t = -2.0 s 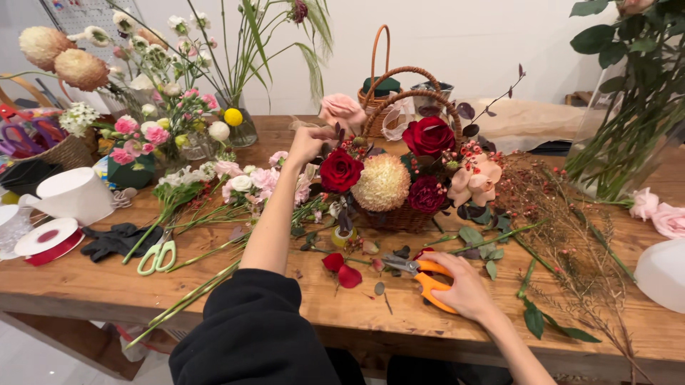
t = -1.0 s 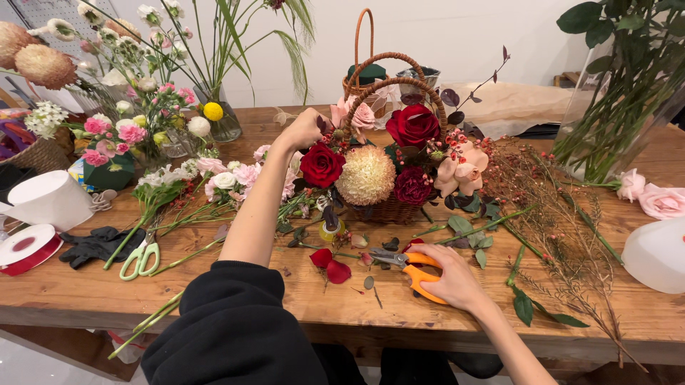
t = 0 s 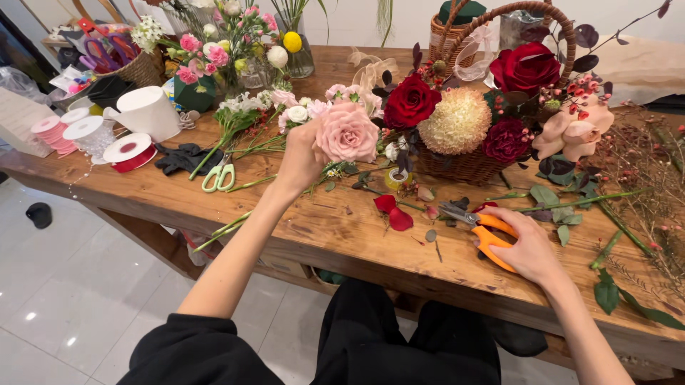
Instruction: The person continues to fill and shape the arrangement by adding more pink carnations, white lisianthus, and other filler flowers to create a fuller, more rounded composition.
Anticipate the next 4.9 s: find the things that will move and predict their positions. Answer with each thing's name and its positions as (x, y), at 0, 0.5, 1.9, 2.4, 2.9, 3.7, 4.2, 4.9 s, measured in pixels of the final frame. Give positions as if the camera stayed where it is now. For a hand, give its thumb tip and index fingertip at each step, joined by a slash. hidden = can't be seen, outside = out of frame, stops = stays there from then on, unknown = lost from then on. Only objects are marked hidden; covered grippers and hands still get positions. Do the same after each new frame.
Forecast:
pink rose: (347, 134) (380, 181) (515, 253) (530, 261) (532, 260) (528, 255) (529, 256) (541, 276)
left hand: (345, 131)/(341, 135) (389, 202)/(387, 196) (500, 276)/(504, 241) (486, 280)/(488, 289) (483, 275)/(477, 257) (513, 290)/(502, 301) (512, 289)/(508, 305) (489, 277)/(475, 254)
right hand: (485, 249)/(477, 210) (485, 247)/(476, 207) (499, 274)/(493, 274) (511, 280)/(516, 283) (519, 279)/(529, 279) (517, 273)/(514, 282) (520, 278)/(514, 285) (539, 278)/(539, 289)

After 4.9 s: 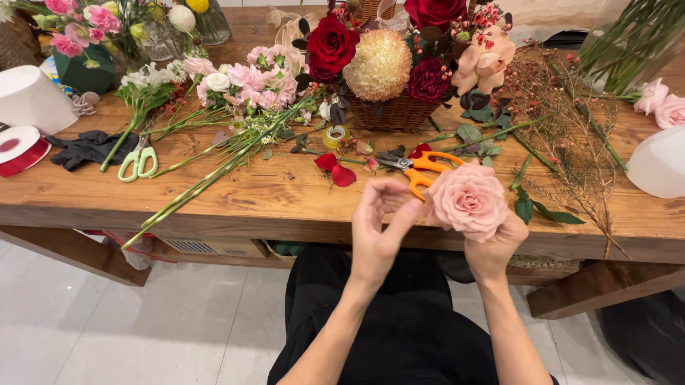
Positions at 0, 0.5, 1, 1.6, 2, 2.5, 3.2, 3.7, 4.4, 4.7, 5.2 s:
pink rose: (468, 200) (462, 200) (461, 191) (459, 193) (458, 195) (472, 185) (485, 183) (482, 182) (477, 186) (491, 194) (488, 202)
pale pink rose petal: hidden hidden hidden hidden hidden (352, 146) (310, 146) stops
pale pink rose petal: hidden hidden hidden hidden hidden hidden hidden hidden hidden (376, 148) (338, 161)
left hand: (419, 203)/(406, 187) (436, 215)/(416, 189) (442, 215)/(442, 209) (451, 213)/(448, 217) (450, 221)/(446, 225) (352, 151)/(355, 154) (441, 218)/(447, 204) (468, 207)/(461, 203) (474, 213)/(469, 221) (370, 155)/(367, 139) (490, 228)/(489, 224)
right hand: (466, 203)/(467, 212) (465, 201)/(465, 211) (470, 199)/(461, 209) (449, 202)/(457, 206) (462, 205)/(458, 219) (477, 199)/(473, 203) (461, 198)/(472, 211) (483, 197)/(480, 204) (474, 200)/(476, 218) (480, 201)/(483, 210) (482, 199)/(477, 216)

